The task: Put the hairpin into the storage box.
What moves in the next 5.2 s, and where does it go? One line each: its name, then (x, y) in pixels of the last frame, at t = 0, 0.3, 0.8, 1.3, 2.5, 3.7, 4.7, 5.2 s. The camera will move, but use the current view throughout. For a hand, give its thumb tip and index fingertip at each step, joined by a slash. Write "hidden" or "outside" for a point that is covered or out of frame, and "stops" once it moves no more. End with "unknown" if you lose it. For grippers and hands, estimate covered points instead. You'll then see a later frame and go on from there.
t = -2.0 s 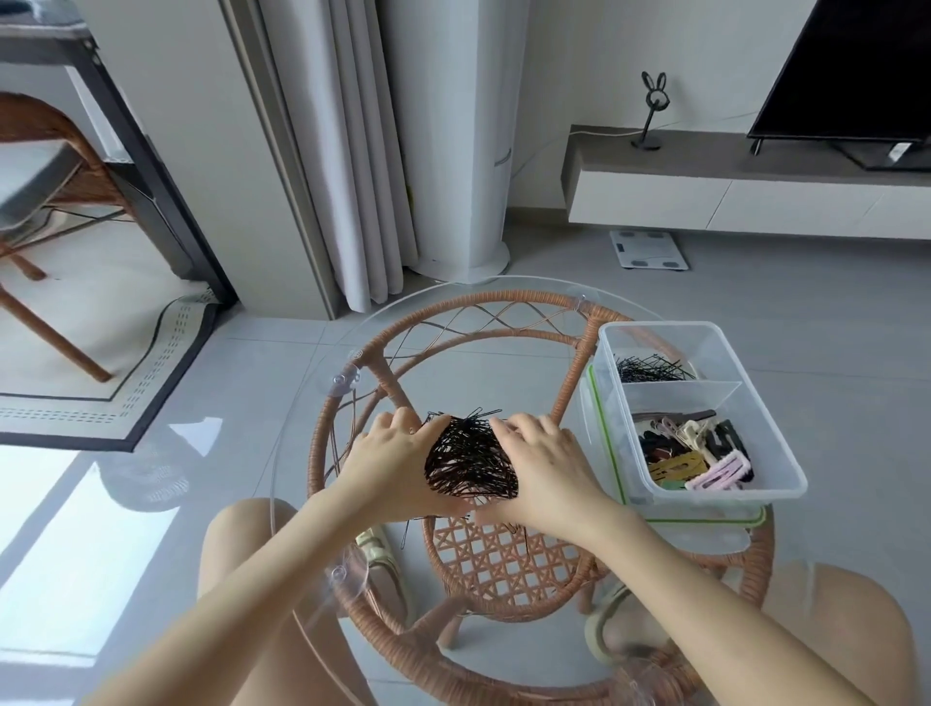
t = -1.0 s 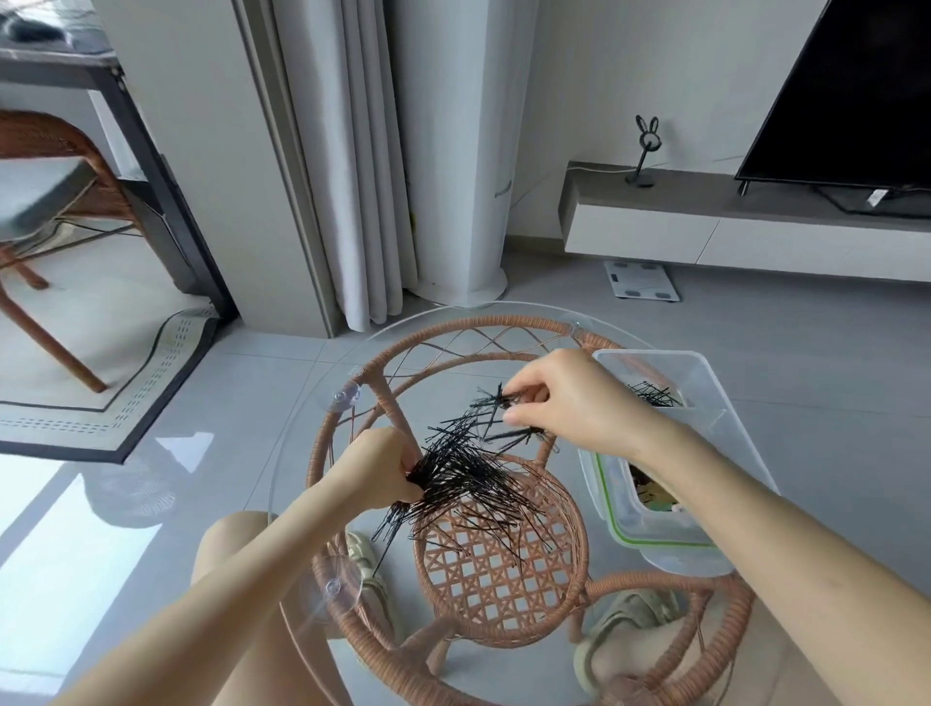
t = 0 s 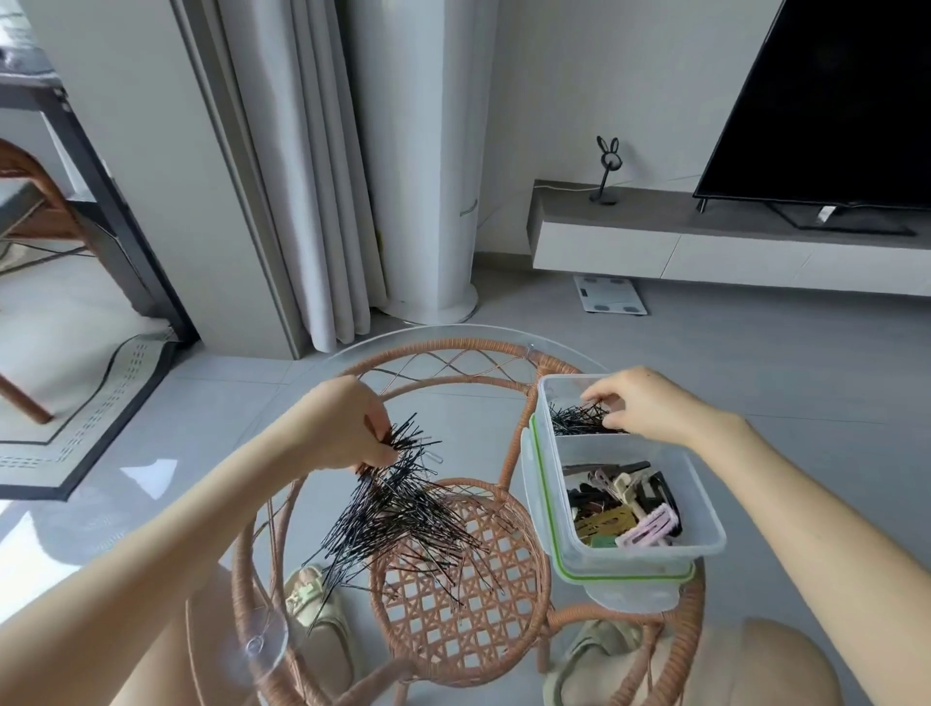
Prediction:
pile of black hairpins: (393, 517) (393, 517) (393, 517) (393, 517) (408, 538) (399, 549) stops
bunch of black hairpins: (396, 444) (487, 377) (600, 419) hidden hidden hidden hidden hidden
bunch of black hairpins: hidden hidden hidden hidden hidden (464, 434) (589, 413) hidden
bunch of black hairpins: hidden hidden hidden hidden hidden hidden (404, 446) (576, 359)
left hand: (398, 454)/(388, 445) (499, 373)/(487, 369) (596, 413)/(591, 394) (444, 388)/(445, 397) (401, 492)/(417, 477) (374, 538)/(358, 522) (408, 450)/(397, 454) (574, 354)/(545, 357)
right hand: (606, 418)/(579, 395) (638, 388)/(613, 368) (681, 399)/(656, 377) (550, 421)/(528, 398) (400, 550)/(438, 486) (467, 440)/(465, 424) (593, 400)/(590, 399) (584, 448)/(624, 471)

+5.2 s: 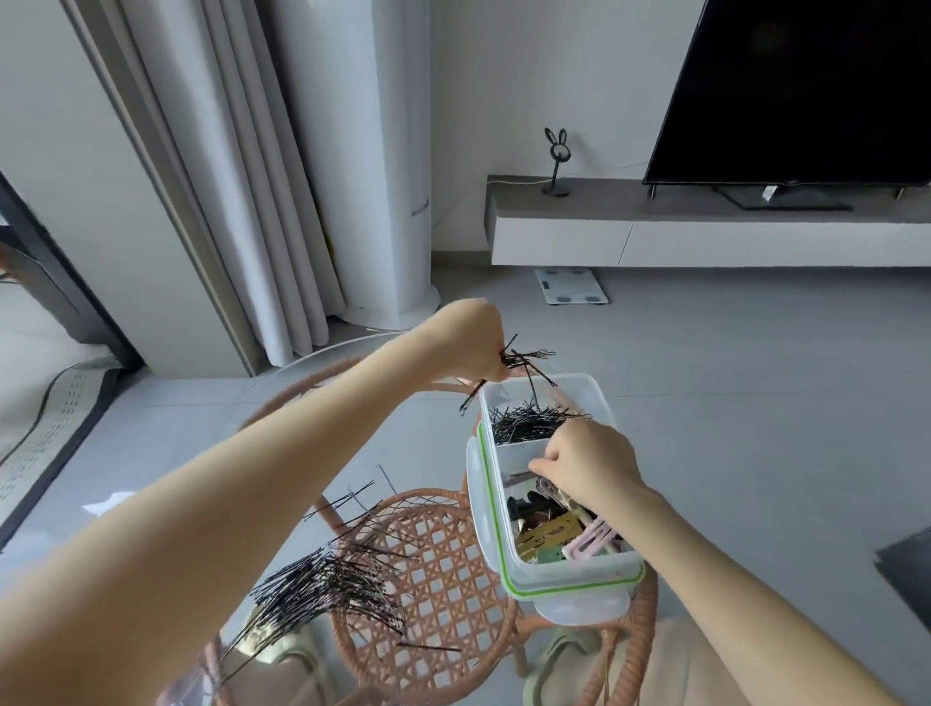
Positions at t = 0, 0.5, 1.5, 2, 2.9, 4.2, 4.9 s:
pile of black hairpins: (326, 590) (326, 590) (334, 575) (378, 587) (354, 579) (370, 589) (370, 589)
bunch of black hairpins: (512, 364) (547, 419) hidden hidden hidden hidden hidden
bunch of black hairpins: hidden hidden hidden hidden hidden (355, 529) (526, 383)
bunch of black hairpins: hidden hidden hidden hidden hidden (276, 542) (318, 489)
left hand: (508, 359)/(481, 363) (551, 423)/(533, 394) (302, 529)/(302, 485) (349, 535)/(376, 527) (351, 616)/(361, 533) (297, 539)/(305, 525) (340, 467)/(339, 452)
right hand: (530, 454)/(568, 475) (579, 400)/(583, 417) (337, 537)/(327, 498) (378, 596)/(411, 533) (366, 591)/(365, 560) (366, 537)/(365, 530) (542, 389)/(535, 386)

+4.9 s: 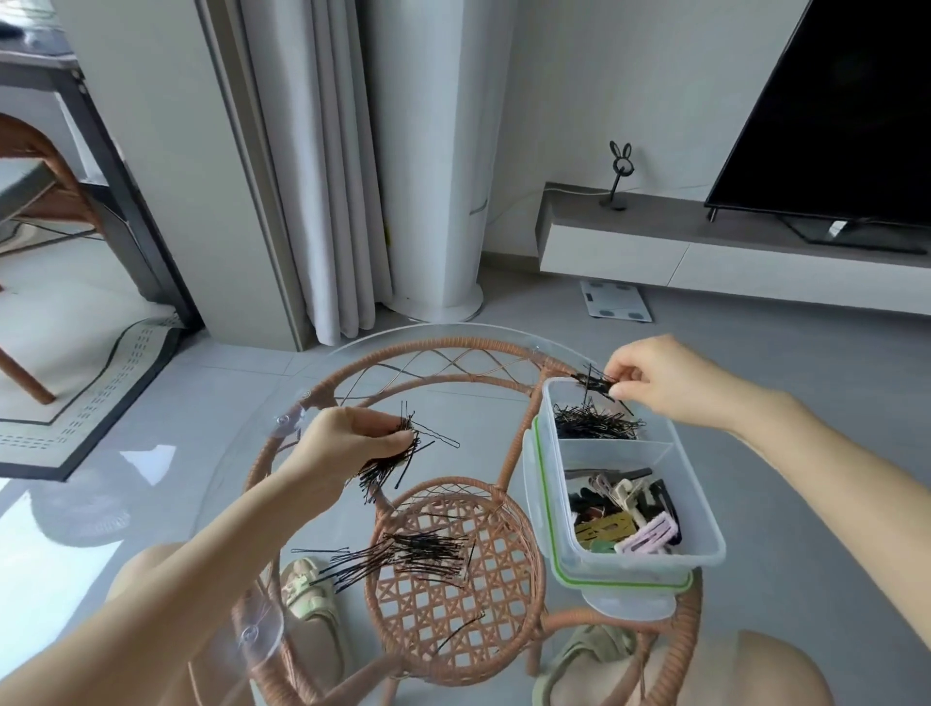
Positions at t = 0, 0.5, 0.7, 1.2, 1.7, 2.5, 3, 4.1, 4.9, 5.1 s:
pile of black hairpins: (407, 556) (407, 556) (407, 556) (407, 556) (407, 556) (402, 549) (396, 535) (427, 543) stops
bunch of black hairpins: (594, 383) (583, 416) hidden hidden hidden hidden hidden hidden hidden hidden
bunch of black hairpins: (390, 456) (529, 364) (602, 352) (607, 413) hidden hidden hidden hidden hidden hidden
left hand: (412, 438)/(410, 424) (540, 340)/(543, 337) (611, 334)/(624, 331) (599, 405)/(600, 396) (581, 384)/(617, 377) (356, 588)/(356, 466) (377, 529)/(376, 514) (496, 404)/(491, 408) (541, 375)/(542, 375) (421, 461)/(412, 445)
right hand: (609, 390)/(603, 387) (605, 414)/(585, 403) (641, 407)/(603, 403) (661, 416)/(632, 411) (665, 411)/(637, 401) (402, 571)/(422, 482) (430, 523)/(414, 519) (603, 393)/(592, 394) (598, 439)/(586, 417) (510, 561)/(468, 508)

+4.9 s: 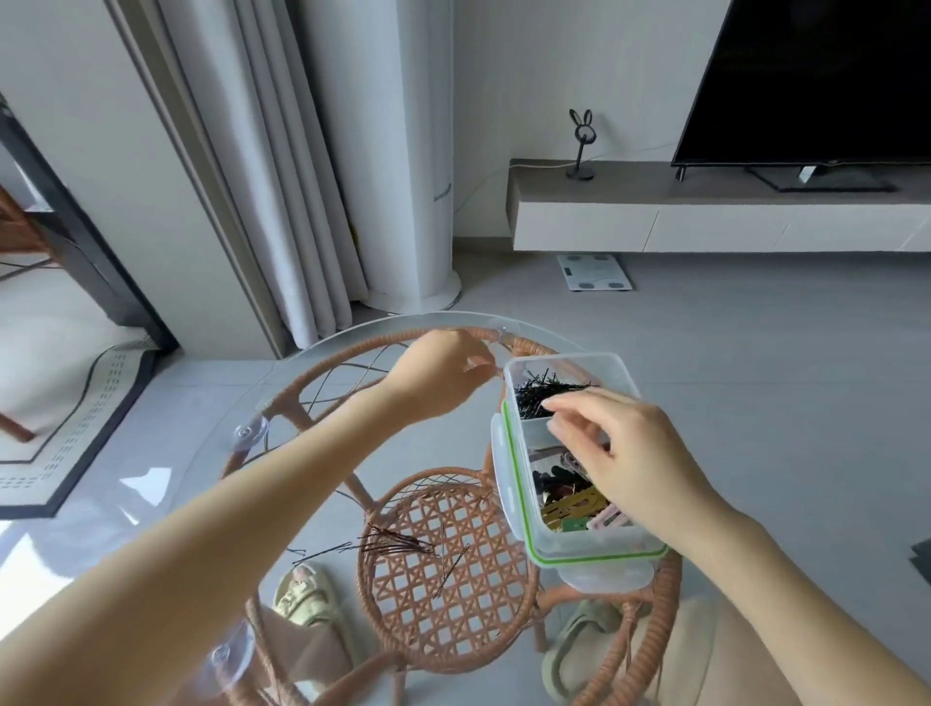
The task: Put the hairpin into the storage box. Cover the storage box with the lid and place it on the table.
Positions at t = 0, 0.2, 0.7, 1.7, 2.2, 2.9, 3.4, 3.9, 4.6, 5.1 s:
clear plastic storage box: (582, 454) (582, 454) (582, 454) (582, 454) (582, 454) (582, 454) (582, 454) (582, 454) (587, 456) (498, 476)
pile of black hairpins: (393, 544) (393, 544) (383, 548) (360, 539) (395, 548) (405, 552) (405, 552) hidden hidden hidden
left hand: (493, 358)/(497, 358) (379, 462)/(371, 446) (327, 536)/(329, 539) (350, 540)/(351, 513) (338, 531)/(357, 518) (518, 373)/(519, 376) (448, 485)/(446, 480) (400, 530)/(414, 519) (532, 356)/(539, 362) (410, 345)/(413, 335)
right hand: (548, 419)/(536, 397) (474, 553)/(427, 505) (427, 567)/(433, 570) (410, 534)/(393, 514) (502, 404)/(515, 420) (587, 365)/(584, 373) (574, 408)/(561, 413) (589, 487)/(588, 496) (655, 483)/(666, 504) (608, 466)/(621, 505)

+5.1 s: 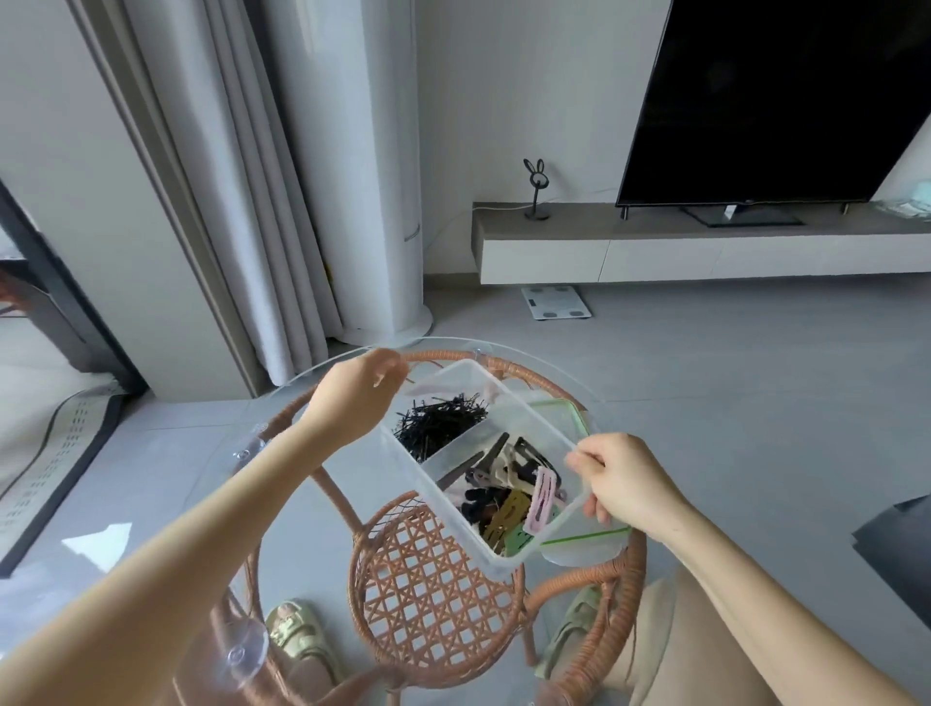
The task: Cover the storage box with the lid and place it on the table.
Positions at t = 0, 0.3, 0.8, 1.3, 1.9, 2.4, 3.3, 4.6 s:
clear plastic storage box: (484, 466) (371, 552) (391, 533) (402, 531) (402, 531) (402, 531) (398, 531) (382, 541)
green-rimmed lid with flower print: (560, 469) (560, 469) (556, 468) (477, 368) (410, 507) (406, 508) (400, 508) (384, 527)
left hand: (403, 359)/(403, 352) (294, 453)/(285, 480) (293, 456)/(293, 482) (343, 372)/(346, 380) (313, 490)/(287, 522) (308, 490)/(284, 523) (306, 484)/(271, 516) (341, 505)/(279, 563)
right hand: (576, 452)/(589, 483) (447, 471)/(459, 495) (555, 580)/(548, 561) (594, 310)/(583, 343) (497, 423)/(516, 459) (497, 424)/(509, 450) (490, 484)/(542, 527) (430, 497)/(484, 537)

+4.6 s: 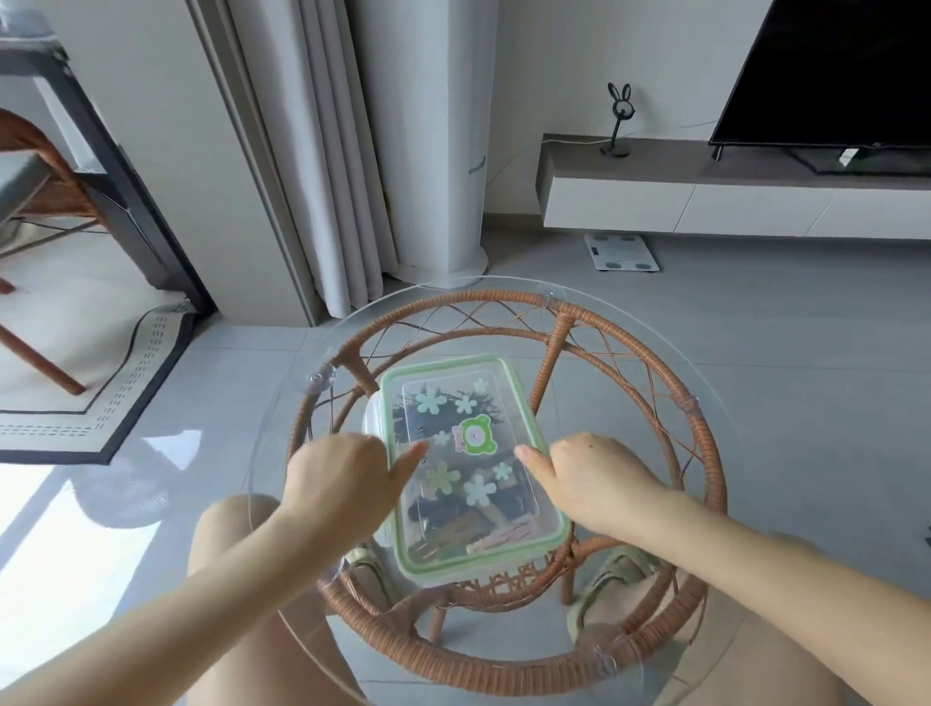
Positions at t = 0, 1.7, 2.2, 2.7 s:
clear plastic storage box: (465, 477) (125, 506) (323, 539) (444, 503)
green-rimmed lid with flower print: (465, 464) (129, 489) (323, 524) (445, 497)
left hand: (423, 437)/(363, 485) (43, 530)/(26, 530) (265, 514)/(259, 509) (394, 487)/(396, 485)
right hand: (513, 440)/(569, 487) (515, 400)/(512, 413) (471, 439)/(468, 426) (468, 437)/(465, 423)

